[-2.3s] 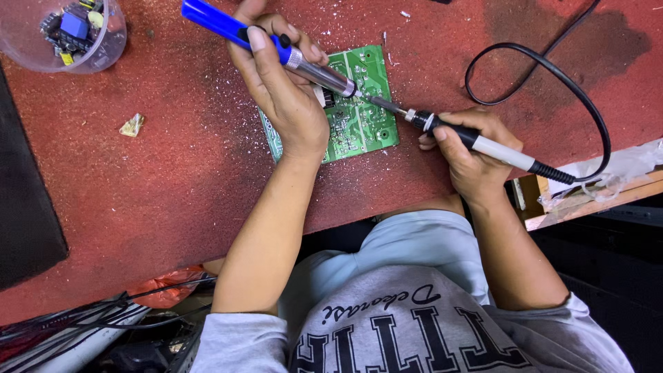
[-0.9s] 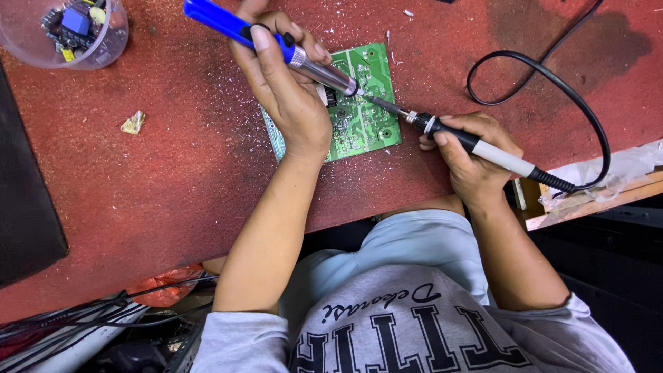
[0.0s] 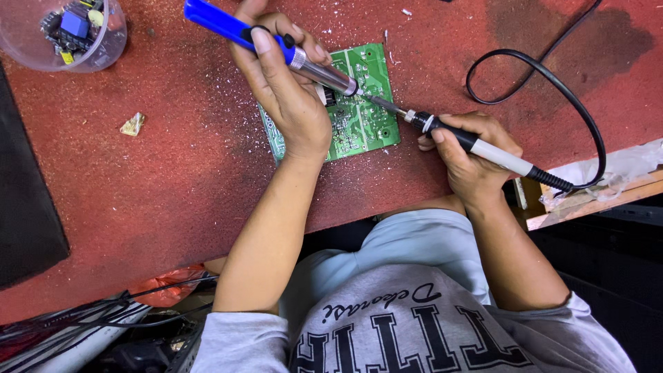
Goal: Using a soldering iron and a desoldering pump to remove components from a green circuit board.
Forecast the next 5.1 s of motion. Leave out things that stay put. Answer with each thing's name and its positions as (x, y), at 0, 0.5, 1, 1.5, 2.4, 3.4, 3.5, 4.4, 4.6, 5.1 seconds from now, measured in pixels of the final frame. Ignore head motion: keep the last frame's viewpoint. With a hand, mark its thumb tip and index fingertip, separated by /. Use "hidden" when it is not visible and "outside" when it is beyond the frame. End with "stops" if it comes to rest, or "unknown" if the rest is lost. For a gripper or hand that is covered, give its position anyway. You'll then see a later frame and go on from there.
blue and silver desoldering pump: (280, 50) (282, 49) (302, 44) (325, 44) (238, 64) (200, 56) (199, 57) (168, 41) (181, 37) (188, 41)
black and white soldering iron: (466, 141) (466, 141) (500, 130) (507, 127) (484, 125) (477, 24) (469, 15) (448, 18) (444, 16) (458, 21)
green circuit board with brown component side: (330, 106) (330, 106) (330, 106) (330, 106) (330, 106) (330, 106) (330, 106) (330, 106) (330, 106) (327, 119)
left hand: (259, 37)/(262, 6) (260, 35)/(266, 6) (321, 31)/outside (362, 43)/(342, 15) (201, 32)/(186, 0) (141, 28)/(180, 10) (139, 32)/(178, 8) (143, 33)/(128, 13) (165, 24)/(145, 1) (163, 28)/(142, 1)
right hand: (436, 125)/(446, 118) (437, 126)/(447, 117) (484, 115)/(484, 110) (491, 111)/(490, 108) (460, 116)/(467, 108) (456, 4)/(440, 35) outside/(436, 28) (434, 2)/(423, 10) (428, 5)/(416, 7) (434, 7)/(429, 23)

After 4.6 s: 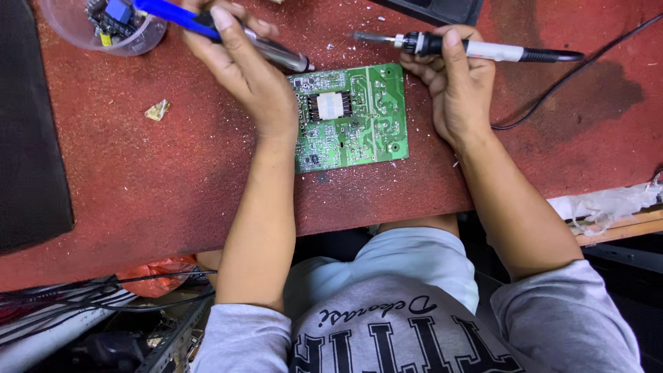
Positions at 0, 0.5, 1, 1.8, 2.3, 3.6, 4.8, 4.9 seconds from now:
blue and silver desoldering pump: (228, 34) (233, 39) (254, 43) (260, 42) (261, 42) (265, 43) (276, 47) (280, 49)
black and white soldering iron: (463, 48) (475, 54) (474, 53) (473, 60) (472, 66) (456, 115) (459, 117) (463, 115)
left hand: (217, 21)/outside (214, 24)/outside (225, 31)/outside (235, 29)/(240, 2) (237, 29)/(246, 8) (244, 31)/(250, 7) (260, 35)/(264, 3) (270, 39)/(268, 6)
right hand: (450, 37)/(439, 37) (455, 39)/(448, 53) (454, 39)/(449, 56) (452, 45)/(449, 60) (450, 50)/(449, 65) (425, 98)/(431, 102) (429, 100)/(435, 103) (432, 98)/(437, 101)

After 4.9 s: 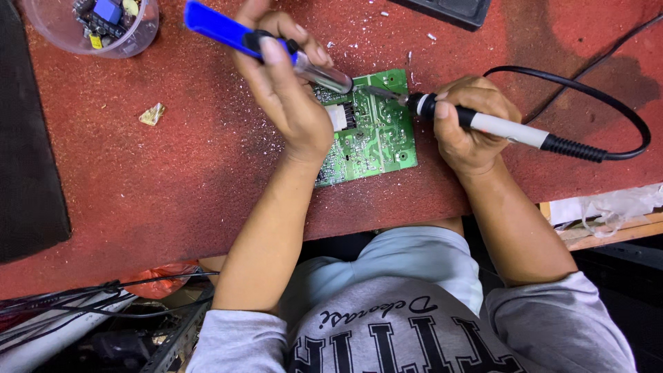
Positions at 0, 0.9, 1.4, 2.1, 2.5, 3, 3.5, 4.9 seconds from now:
blue and silver desoldering pump: (278, 54) (223, 66) (231, 61) (245, 62) (173, 38) (274, 42) (246, 37) (316, 119)
black and white soldering iron: (472, 119) (519, 84) (513, 73) (518, 70) (522, 72) (522, 71) (523, 76) (451, 117)
green circuit board with brown component side: (349, 128) (349, 128) (349, 128) (349, 128) (349, 128) (349, 128) (353, 149) (336, 101)
left hand: (267, 44)/(263, 7) (112, 53)/(205, 45) (171, 19)/(177, 10) (193, 26)/(204, 2) (171, 22)/outside (258, 7)/outside (245, 14)/outside (387, 144)/(355, 103)
right hand: (440, 100)/(445, 104) (500, 63)/(495, 72) (498, 53)/(493, 63) (506, 50)/(495, 61) (508, 51)/(497, 62) (508, 52)/(501, 61) (507, 56)/(506, 56) (410, 128)/(447, 92)

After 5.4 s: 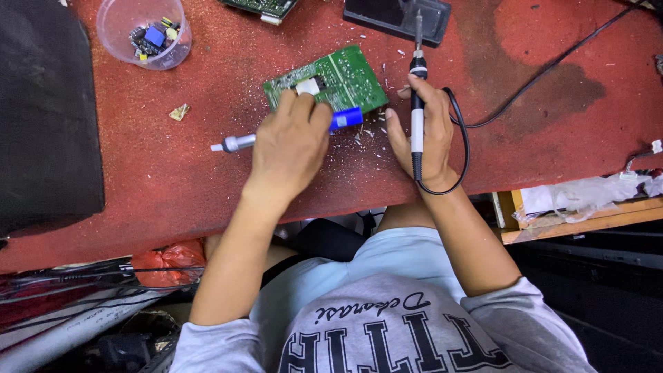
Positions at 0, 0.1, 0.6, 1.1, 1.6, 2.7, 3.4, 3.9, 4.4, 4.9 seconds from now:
blue and silver desoldering pump: (290, 132) (283, 124) (259, 79) (251, 60) (246, 73) (252, 88) (271, 110) stops
black and white soldering iron: (417, 102) (421, 101) (425, 102) (431, 103) (432, 104) (518, 62) (476, 33) (471, 34) stops
green circuit board with brown component side: (325, 91) (324, 85) (308, 63) (316, 66) (316, 74) (313, 71) (316, 77) stops
left hand: (322, 131)/(323, 117) (315, 121)/(314, 108) (304, 71)/(288, 62) (292, 61)/(287, 48) (284, 67)/(285, 55) (287, 74)/(289, 42) (305, 75)/(295, 57) stops
right hand: (391, 110)/(411, 78) (395, 108)/(416, 77) (401, 108)/(421, 79) (415, 105)/(428, 83) (415, 106)/(429, 84) (569, 53)/(507, 39) (498, 3)/(463, 28) (483, 5)/(460, 30) (486, 10)/(467, 33) (484, 11)/(459, 29)

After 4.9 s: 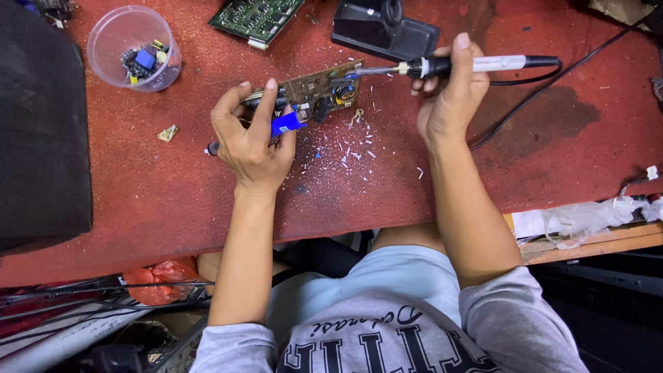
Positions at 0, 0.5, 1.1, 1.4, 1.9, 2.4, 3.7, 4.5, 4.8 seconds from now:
black and white soldering iron: (456, 65) (428, 72) (411, 81) (400, 121) (381, 140) (392, 126) (404, 126) (416, 114) (418, 114)
left hand: (283, 105)/(271, 84) (281, 106)/(256, 83) (277, 103)/(217, 78) (266, 104)/(221, 78) stops
right hand: (465, 40)/(442, 57) (420, 53)/(415, 64) (400, 74)/(401, 69) (384, 116)/(387, 100) (360, 130)/(363, 122) (376, 118)/(376, 108) (389, 111)/(387, 109) (405, 97)/(401, 98) (408, 96)/(404, 98)

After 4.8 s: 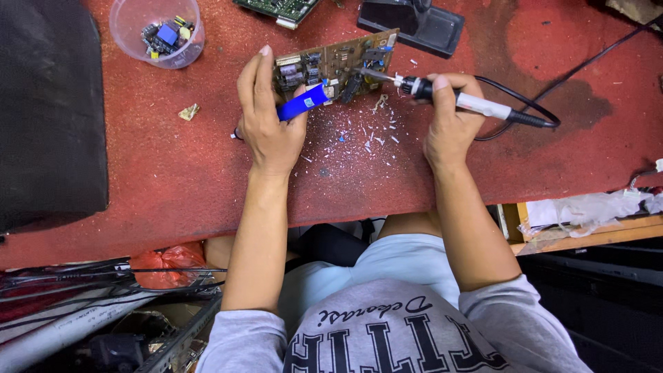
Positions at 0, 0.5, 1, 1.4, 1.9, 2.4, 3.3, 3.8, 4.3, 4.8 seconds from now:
black and white soldering iron: (450, 97) (443, 95) (451, 97) (450, 94) (445, 93) (451, 94) (448, 80) (431, 77) (426, 80) (443, 81)
right hand: (442, 78)/(435, 82) (432, 78)/(428, 83) (444, 78)/(439, 84) (443, 77)/(436, 81) (434, 76)/(428, 79) (447, 77)/(440, 82) (439, 61)/(435, 68) (419, 57)/(415, 67) (417, 62)/(413, 70) (439, 61)/(432, 67)

